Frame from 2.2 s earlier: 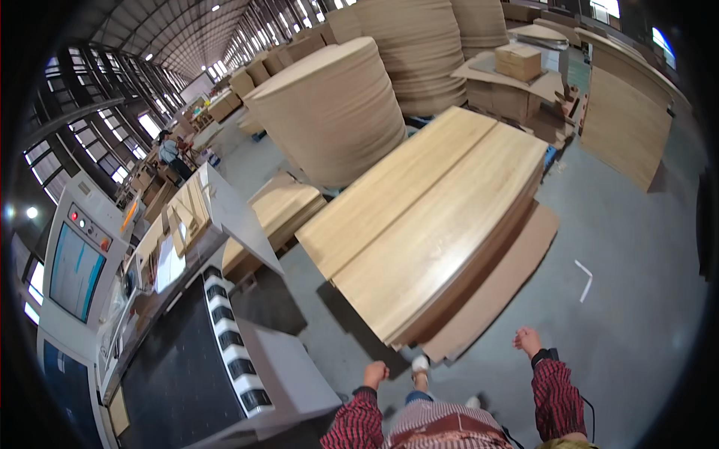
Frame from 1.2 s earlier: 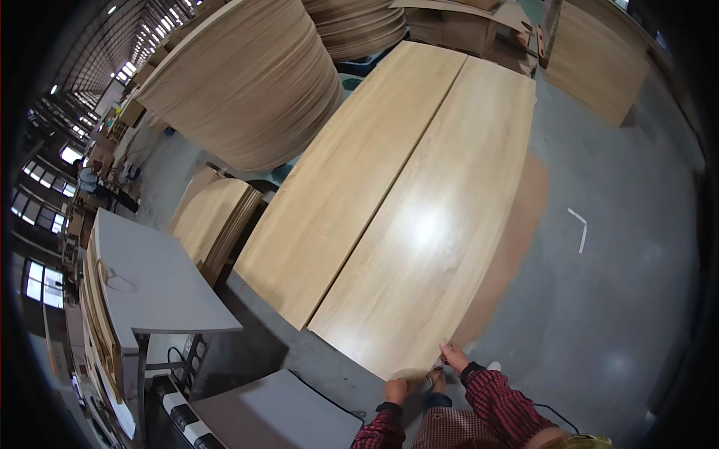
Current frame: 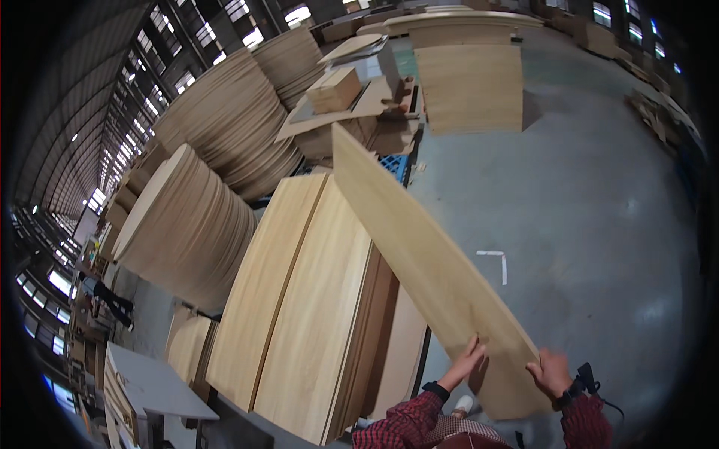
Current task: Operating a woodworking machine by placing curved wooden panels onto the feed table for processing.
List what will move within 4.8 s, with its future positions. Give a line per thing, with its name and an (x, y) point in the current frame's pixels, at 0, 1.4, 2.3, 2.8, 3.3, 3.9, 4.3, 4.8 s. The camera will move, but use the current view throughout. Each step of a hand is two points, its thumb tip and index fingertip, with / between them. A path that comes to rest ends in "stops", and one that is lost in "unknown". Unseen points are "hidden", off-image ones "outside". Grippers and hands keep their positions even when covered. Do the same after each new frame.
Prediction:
long light wood panel: (444, 281) (453, 260) (364, 282) (338, 264) (346, 253) stops
long light wood panel: (261, 281) (261, 281) (261, 281) (261, 281) (261, 281) (261, 281) (283, 226) (291, 224)
left hand: (483, 348)/(476, 338) (430, 314)/(428, 309) (370, 339)/(369, 340) (351, 292)/(347, 305) (435, 297)/(435, 297) (414, 248)/(417, 250) (431, 202)/(434, 210) (417, 193)/(421, 202)
right hand: (530, 368)/(543, 362) (580, 200)/(577, 197) (418, 188)/(416, 186) (399, 206)/(397, 206) (479, 199)/(484, 200) (352, 174)/(352, 177) (327, 184)/(326, 184) (341, 193)/(338, 193)

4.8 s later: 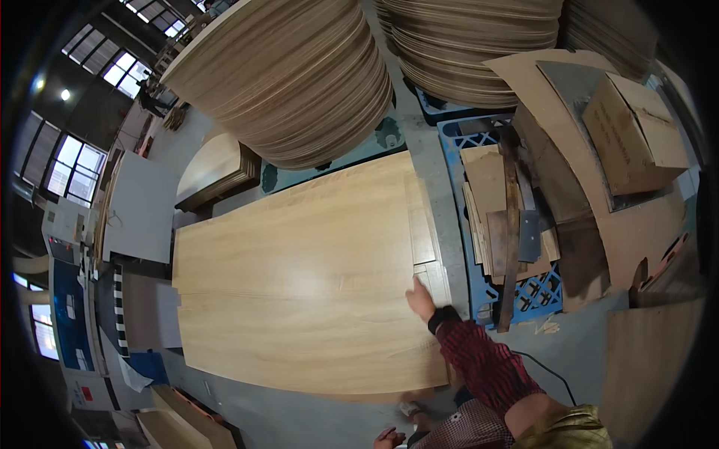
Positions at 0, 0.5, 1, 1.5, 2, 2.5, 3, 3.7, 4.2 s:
long light wood panel: (301, 256) (295, 263) (297, 301) (281, 327) (311, 344) (371, 371) (475, 419) outside outside
left hand: (393, 434)/(395, 428) (395, 437)/(396, 432) (365, 421)/(370, 420) (341, 426)/(349, 426) (335, 439)/(343, 433) (344, 425)/(357, 422) (410, 447)/(423, 444) outside outside
right hand: (407, 294)/(414, 278) (398, 230)/(396, 216) (397, 280)/(400, 265) (409, 379)/(415, 372) (424, 425)/(425, 416) outside unknown

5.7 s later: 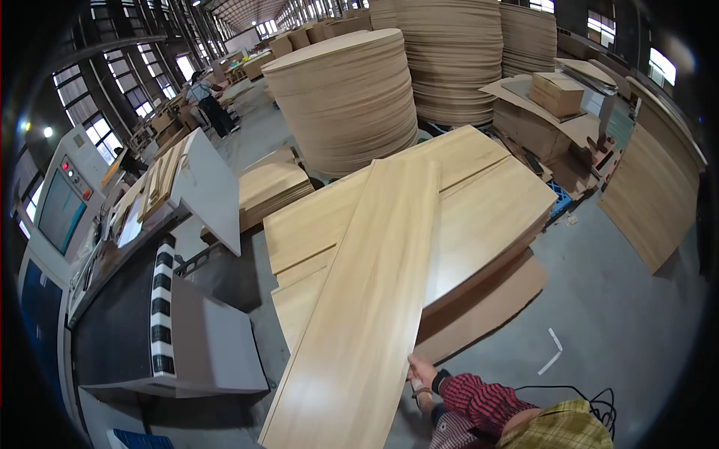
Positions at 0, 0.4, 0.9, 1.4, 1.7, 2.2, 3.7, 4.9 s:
long light wood panel: (365, 303) (365, 279) (390, 282) (432, 299) (424, 267) (129, 352) stops
right hand: (409, 361)/(402, 369) (398, 320)/(397, 320) (423, 345)/(421, 342) (448, 348)/(445, 348) (448, 316)/(444, 321) (361, 394)/(365, 397) outside (120, 426)/(123, 427)

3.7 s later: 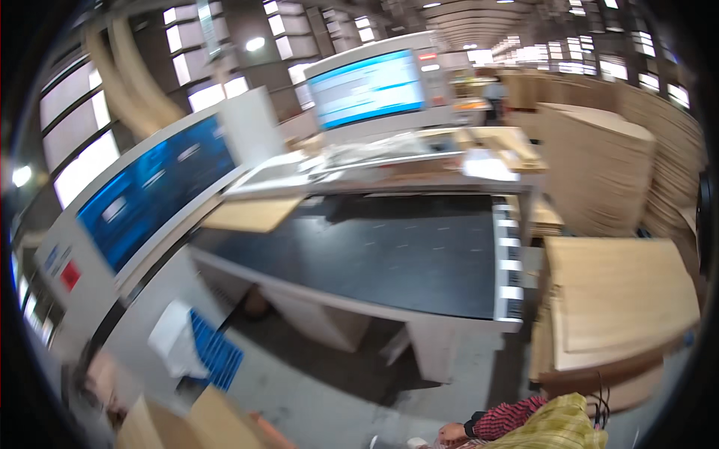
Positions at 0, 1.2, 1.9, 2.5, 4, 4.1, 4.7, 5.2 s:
grooved wood panel with drilled holes: (253, 214) (253, 214) (253, 214) (272, 202) (233, 252) (234, 253) (232, 252) (225, 247)
left hand: outside (232, 370)/(238, 372) (218, 276)/(221, 276) (231, 244)/(234, 242) (227, 274)/(235, 277) (227, 275)/(235, 277) (221, 275)/(230, 280) (221, 264)/(230, 268)
right hand: (439, 437)/(441, 440) (253, 325)/(256, 328) (268, 240)/(270, 234) (290, 231)/(296, 224) (289, 266)/(296, 258) (292, 264)/(300, 257) (285, 259)/(294, 265) (268, 285)/(271, 296)

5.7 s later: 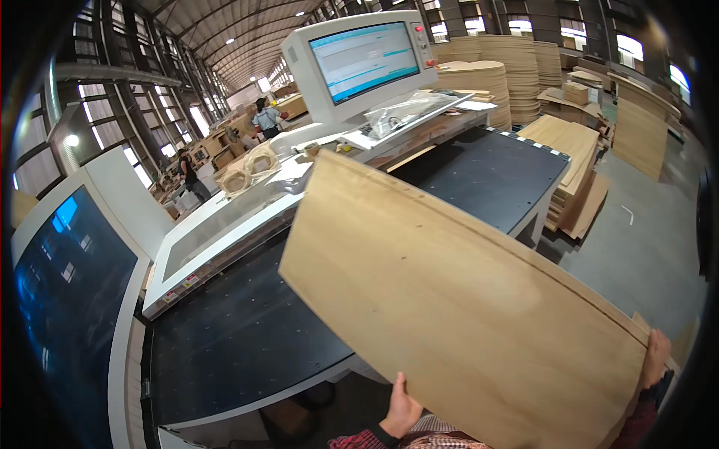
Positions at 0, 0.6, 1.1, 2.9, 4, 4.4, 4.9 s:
grooved wood panel with drilled holes: (461, 314) (645, 357) (610, 428) hidden hidden hidden hidden
left hand: (400, 375)/(416, 365) (534, 294)/(541, 298) (584, 332)/(581, 343) (582, 324)/(579, 326) (580, 211)/(581, 216) (573, 200)/(575, 205) (561, 202)/(564, 210)

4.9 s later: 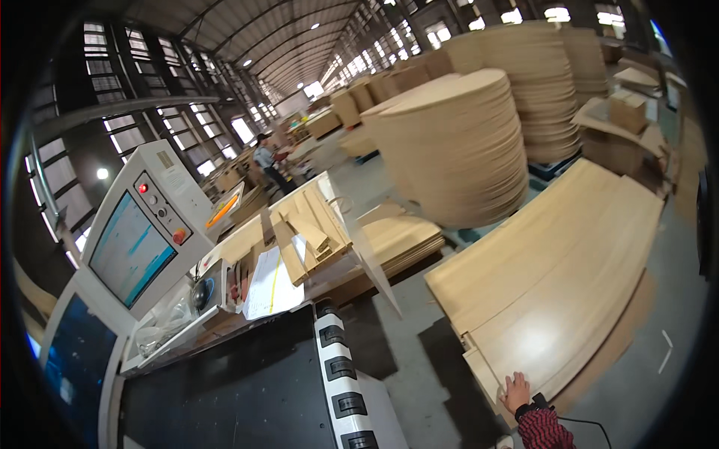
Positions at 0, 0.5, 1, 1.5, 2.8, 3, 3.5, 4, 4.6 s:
long light wood panel: (573, 286) (565, 302) (570, 295) (573, 308) (563, 316) (544, 328) (453, 407) outside outside
left hand: outside (485, 430)/(487, 433) (500, 409)/(497, 408) (510, 415)/(513, 414) (498, 411)/(499, 403) (457, 427)/(459, 418) outside outside outside
right hand: (501, 397)/(509, 378) (518, 392)/(522, 373) (514, 404)/(514, 388) (557, 402)/(561, 400) (627, 350)/(613, 358) (622, 342)/(608, 351) (542, 430)/(535, 436) outside outside

